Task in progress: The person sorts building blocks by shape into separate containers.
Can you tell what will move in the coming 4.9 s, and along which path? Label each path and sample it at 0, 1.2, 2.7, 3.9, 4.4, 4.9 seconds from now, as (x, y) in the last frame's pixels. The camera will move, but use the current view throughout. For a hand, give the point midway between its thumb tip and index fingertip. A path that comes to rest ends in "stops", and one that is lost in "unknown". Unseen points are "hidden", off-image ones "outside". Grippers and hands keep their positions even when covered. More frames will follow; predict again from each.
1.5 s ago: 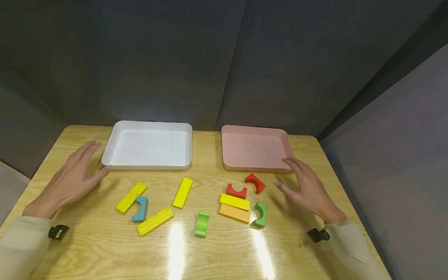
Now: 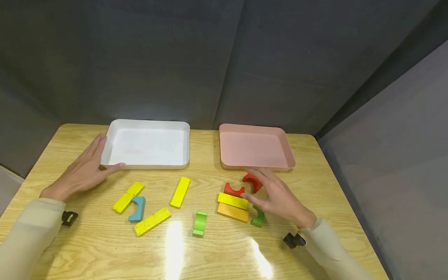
orange rectangular block: (233, 212) (233, 212) (232, 212) (229, 207) (225, 192) (216, 172)
right hand: (250, 183) (244, 212) (239, 212) (239, 207) (235, 192) (226, 172)

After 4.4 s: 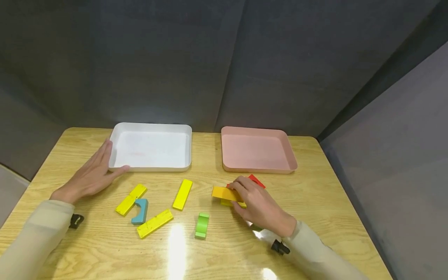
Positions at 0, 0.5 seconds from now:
orange rectangular block: (227, 194) (218, 174)
right hand: (236, 194) (228, 174)

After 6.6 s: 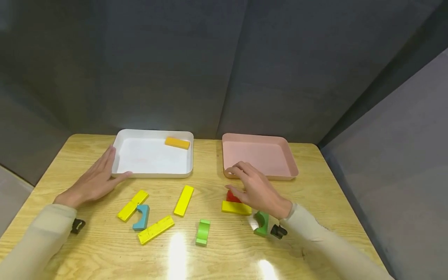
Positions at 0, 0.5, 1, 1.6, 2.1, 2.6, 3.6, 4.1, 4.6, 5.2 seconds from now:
yellow rectangular block: (237, 208) (237, 208) (237, 208) (236, 207) (236, 207) (236, 207) (235, 208) (230, 201) (220, 190) (201, 169)
right hand: (233, 180) (239, 194) (240, 207) (238, 209) (239, 205) (239, 204) (239, 206) (236, 200) (227, 189) (209, 169)

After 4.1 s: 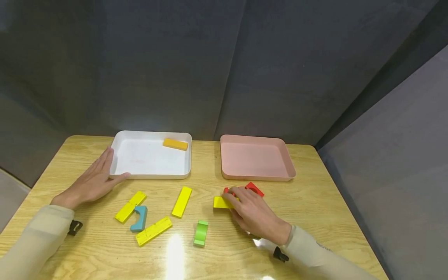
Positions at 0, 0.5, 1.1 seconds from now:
yellow rectangular block: (227, 202) (218, 192) (199, 170)
right hand: (233, 201) (225, 190) (207, 170)

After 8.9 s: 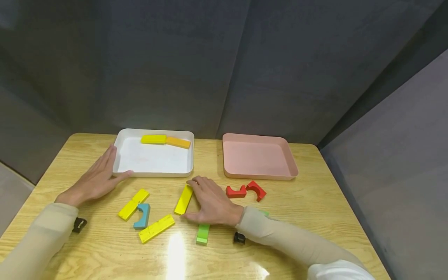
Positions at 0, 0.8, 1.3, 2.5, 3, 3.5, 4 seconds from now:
yellow rectangular block: (184, 200) (183, 199) (184, 200) (186, 199) (185, 195) (185, 186) (177, 172)
right hand: (192, 197) (191, 199) (191, 201) (192, 198) (191, 195) (192, 186) (186, 174)

